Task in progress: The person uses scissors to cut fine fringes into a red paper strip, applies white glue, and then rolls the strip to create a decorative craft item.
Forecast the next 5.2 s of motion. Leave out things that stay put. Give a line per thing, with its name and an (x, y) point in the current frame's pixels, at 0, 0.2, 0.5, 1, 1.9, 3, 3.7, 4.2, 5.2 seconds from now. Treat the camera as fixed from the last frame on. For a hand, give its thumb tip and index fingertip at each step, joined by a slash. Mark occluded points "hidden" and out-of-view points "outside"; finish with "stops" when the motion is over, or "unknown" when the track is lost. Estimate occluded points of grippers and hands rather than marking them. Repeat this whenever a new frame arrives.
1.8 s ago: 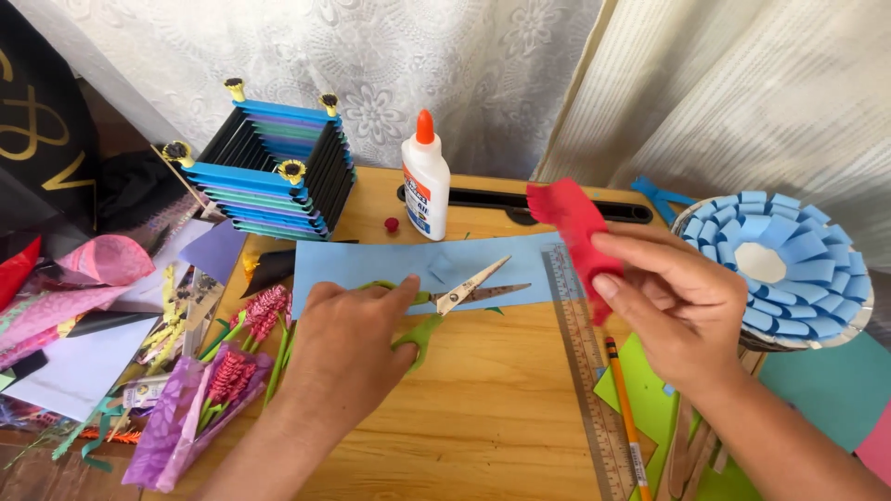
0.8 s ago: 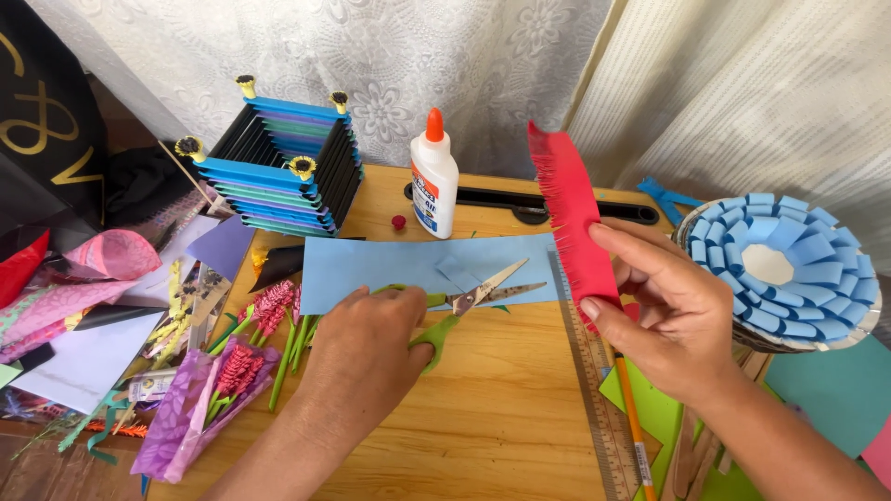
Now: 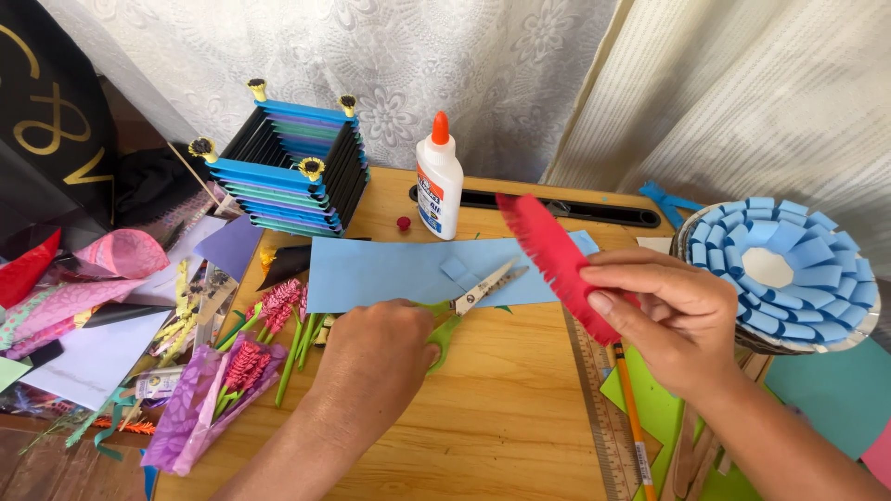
fringed red paper strip: (560, 264) (549, 256) (549, 258) (536, 286) (524, 299) (544, 392) (541, 412) (546, 410) (547, 419)
white glue bottle with orange tip: (439, 184) (439, 184) (439, 184) (439, 184) (439, 184) (439, 184) (439, 184) (442, 175) (504, 242)
left hand: (428, 351)/(410, 350) (423, 346)/(421, 311) (440, 336)/(433, 334) (535, 300)/(542, 302) (503, 328)/(503, 281) (521, 305)/(512, 301) (502, 290)/(495, 265) (485, 207)/(408, 164) (487, 235)/(524, 211)
right hand: (593, 296)/(591, 273) (600, 294)/(598, 284) (609, 300)/(607, 292) (578, 314)/(572, 289) (602, 284)/(591, 274) (548, 334)/(544, 300) (530, 315)/(541, 288) (526, 311)/(545, 259) (568, 278)/(529, 290)

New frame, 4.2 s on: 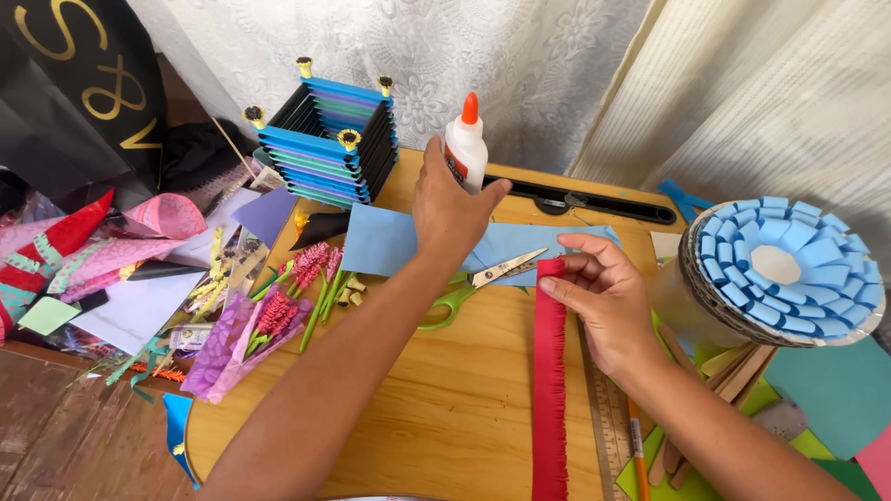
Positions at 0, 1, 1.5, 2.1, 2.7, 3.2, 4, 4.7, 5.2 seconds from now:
white glue bottle with orange tip: (466, 153) (521, 216) (546, 230) (519, 174) (490, 162) (494, 170) (491, 169) (460, 162) (464, 152)
left hand: (505, 186)/(436, 142) (505, 211)/(541, 188) (512, 219)/(542, 160) (526, 177)/(520, 174) (512, 170)/(487, 151) (515, 178)/(491, 160) (508, 177)/(484, 159) (468, 152)/(456, 158) (478, 163)/(491, 153)
right hand: (537, 285)/(558, 238) (579, 256)/(541, 267) (566, 267)/(541, 266) (565, 255)/(545, 264) (557, 273)/(576, 223) (559, 270)/(572, 237) stops

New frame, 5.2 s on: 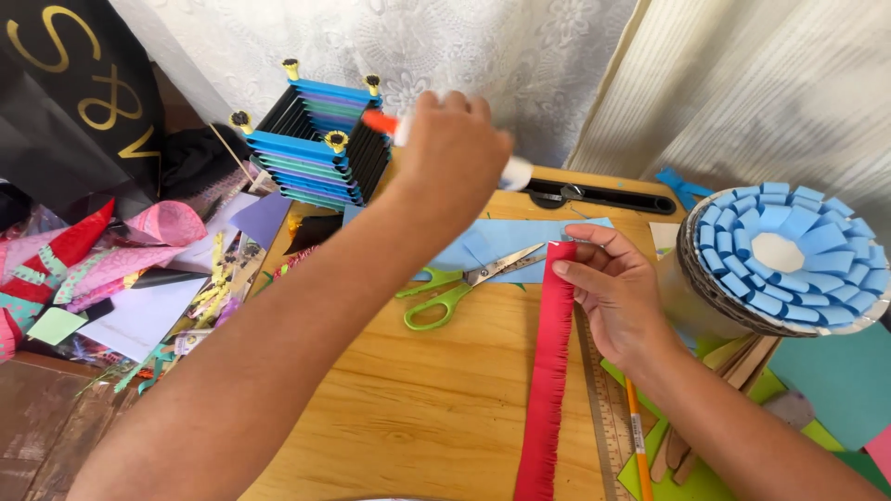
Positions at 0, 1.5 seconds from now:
white glue bottle with orange tip: (452, 150) (474, 153)
left hand: (468, 161)/(482, 150) (491, 237)/(557, 234)

